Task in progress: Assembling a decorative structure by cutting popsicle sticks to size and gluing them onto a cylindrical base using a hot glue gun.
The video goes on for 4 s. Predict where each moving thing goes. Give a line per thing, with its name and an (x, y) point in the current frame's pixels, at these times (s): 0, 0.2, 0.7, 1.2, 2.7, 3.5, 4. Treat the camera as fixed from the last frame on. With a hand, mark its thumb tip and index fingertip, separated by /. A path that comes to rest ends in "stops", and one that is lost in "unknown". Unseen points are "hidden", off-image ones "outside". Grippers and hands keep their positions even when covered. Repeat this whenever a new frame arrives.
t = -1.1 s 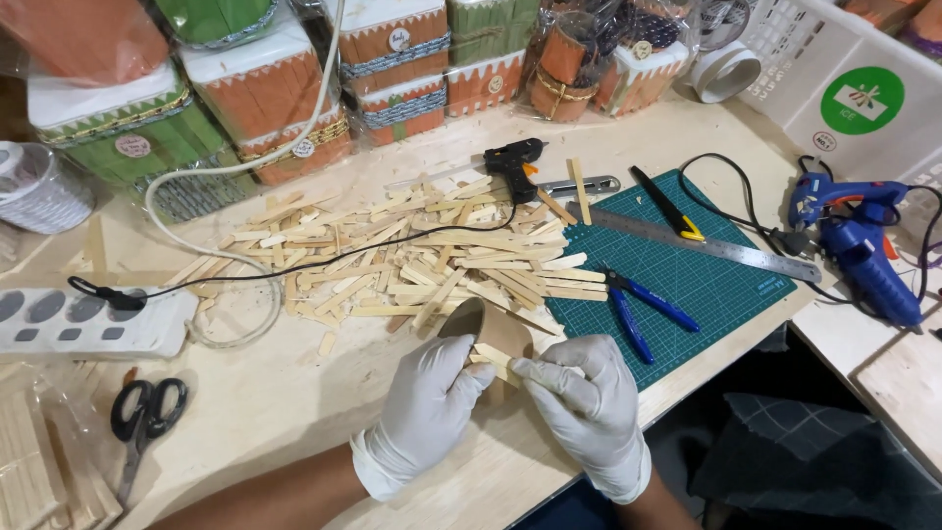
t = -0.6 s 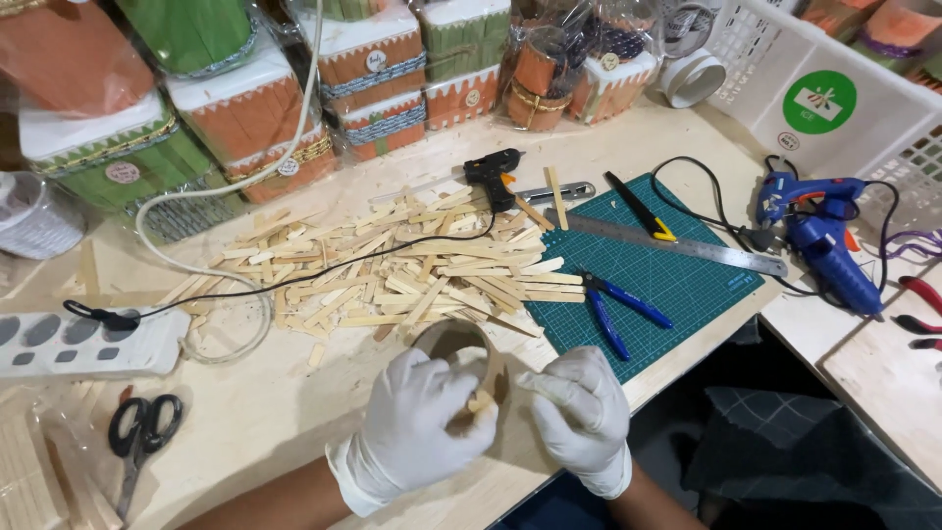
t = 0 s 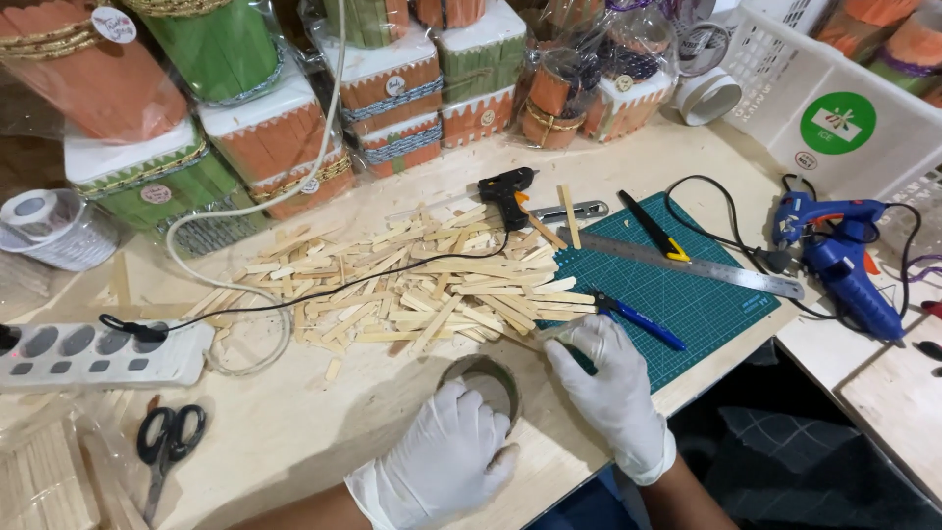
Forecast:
narrow wooden popsicle stick: hidden hidden hidden (473, 251) (517, 226) hidden hidden
left hand: (514, 446)/(484, 439) (535, 468)/(474, 398) (330, 79)/(329, 73) (449, 188)/(466, 173) (443, 193)/(449, 188) (437, 203)/(435, 187) (402, 191)/(401, 177)
right hand: (547, 345)/(545, 344) (540, 312)/(551, 303) (440, 318)/(432, 300) (472, 251)/(473, 258) (516, 214)/(503, 220) (483, 240)/(492, 231) (469, 327)/(483, 297)

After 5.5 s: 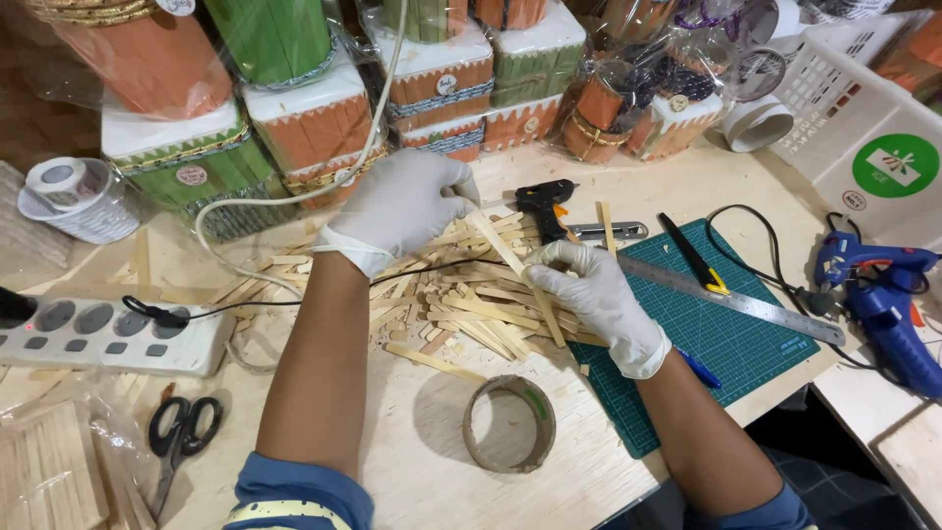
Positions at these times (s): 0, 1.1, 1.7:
long pale popsicle stick: (496, 241) (604, 276) (723, 402)
left hand: (464, 208)/(465, 210) (573, 278)/(582, 275) (516, 483)/(496, 440)
right hand: (516, 273)/(520, 262) (623, 272)/(626, 271) (765, 402)/(772, 412)

